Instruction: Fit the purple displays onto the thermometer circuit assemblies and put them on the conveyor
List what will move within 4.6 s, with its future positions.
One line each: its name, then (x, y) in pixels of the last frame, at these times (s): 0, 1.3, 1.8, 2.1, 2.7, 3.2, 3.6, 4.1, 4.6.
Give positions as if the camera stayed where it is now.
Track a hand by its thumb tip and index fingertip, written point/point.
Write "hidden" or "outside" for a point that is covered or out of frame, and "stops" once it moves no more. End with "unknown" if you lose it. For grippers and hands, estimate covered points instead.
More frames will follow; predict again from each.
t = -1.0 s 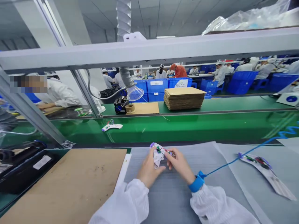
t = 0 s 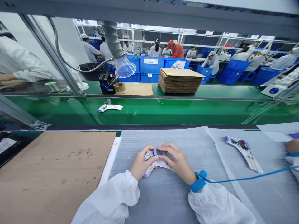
white thermometer assembly with purple display: (156, 161) (160, 163) (158, 164) (155, 160) (156, 159) (154, 153) stops
left hand: (159, 156)/(158, 151) (160, 159)/(161, 151) (161, 161)/(163, 154) (157, 154)/(157, 149) (159, 156)/(158, 150) (153, 153)/(154, 146) (159, 155)/(155, 144) (159, 157)/(157, 145) (160, 157)/(156, 145)
right hand: (161, 156)/(158, 150) (164, 151)/(165, 150) (164, 152)/(163, 154) (163, 155)/(162, 157) (165, 151)/(163, 153) (157, 154)/(163, 144) (157, 156)/(164, 145) (155, 160)/(161, 147) (156, 161)/(161, 140)

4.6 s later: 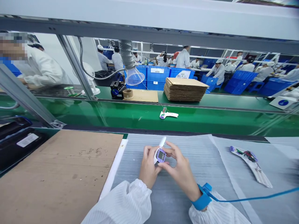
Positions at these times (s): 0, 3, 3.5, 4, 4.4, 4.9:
white thermometer assembly with purple display: (160, 155) (237, 152) stops
white thermometer assembly with purple display: (168, 114) (164, 146) (161, 153) stops
right hand: (161, 163)/(166, 143) (155, 157)/(155, 141) (162, 155)/(163, 153) (166, 155)/(162, 151) (166, 156)/(162, 153) (166, 155)/(162, 150)

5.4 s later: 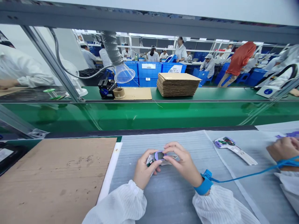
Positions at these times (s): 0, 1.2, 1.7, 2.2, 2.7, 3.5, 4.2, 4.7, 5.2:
white thermometer assembly with purple display: (156, 160) (154, 159) (156, 156) (153, 158) (153, 160) (152, 168) (228, 141) (238, 151) hidden
left hand: (161, 160)/(159, 154) (160, 159)/(158, 154) (156, 158)/(156, 151) (161, 162)/(154, 150) (160, 162)/(155, 150) (161, 169)/(161, 162) (159, 154)/(157, 150) (156, 154)/(156, 147) (152, 149)/(157, 146)
right hand: (165, 156)/(163, 154) (165, 158)/(164, 160) (157, 159)/(164, 148) (158, 165)/(162, 153) (157, 166)/(160, 153) (161, 175)/(157, 159) (226, 144)/(227, 142) (170, 140)/(168, 140) unknown

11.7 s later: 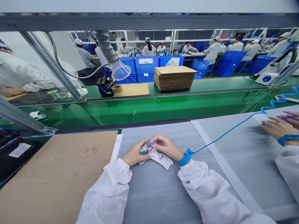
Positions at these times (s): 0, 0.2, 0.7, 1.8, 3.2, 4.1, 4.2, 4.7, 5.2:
white thermometer assembly with purple display: (154, 154) (152, 153) (151, 154) (154, 154) (151, 144) (151, 142) (150, 142) (148, 145) (153, 150)
left hand: (151, 156)/(152, 141) (151, 149)/(152, 141) (152, 148)/(150, 143) (154, 149)/(152, 144) (149, 146)/(146, 137) (154, 149)/(150, 136) (154, 149)/(149, 136) (149, 148)/(148, 143) (153, 154)/(152, 152)
right hand: (153, 144)/(151, 142) (151, 146)/(152, 145) (152, 146)/(149, 143) (154, 142)/(154, 142) (149, 145)/(154, 136) (148, 148)/(151, 137) (147, 148)/(150, 137) (151, 149)/(152, 135) (152, 153)/(148, 146)

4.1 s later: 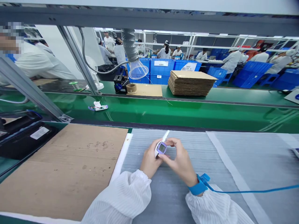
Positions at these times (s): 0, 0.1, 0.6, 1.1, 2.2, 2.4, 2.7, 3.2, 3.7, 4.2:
white thermometer assembly with purple display: (161, 147) (161, 147) (159, 149) (164, 156) hidden hidden (242, 154) stops
white thermometer assembly with purple display: (98, 107) (98, 107) (98, 107) (98, 107) (122, 109) (130, 111) (157, 152) (169, 167) (166, 162) (165, 159)
left hand: (168, 156)/(164, 141) (167, 155)/(163, 141) (163, 154)/(163, 148) (168, 162)/(165, 159) (121, 103)/(118, 102) (130, 105)/(130, 106) (155, 140)/(162, 140) (165, 158)/(167, 149) (165, 156)/(164, 150) (165, 156)/(163, 151)
right hand: (162, 154)/(166, 142) (161, 154)/(165, 142) (167, 157)/(169, 140) (168, 161)/(164, 152) unknown

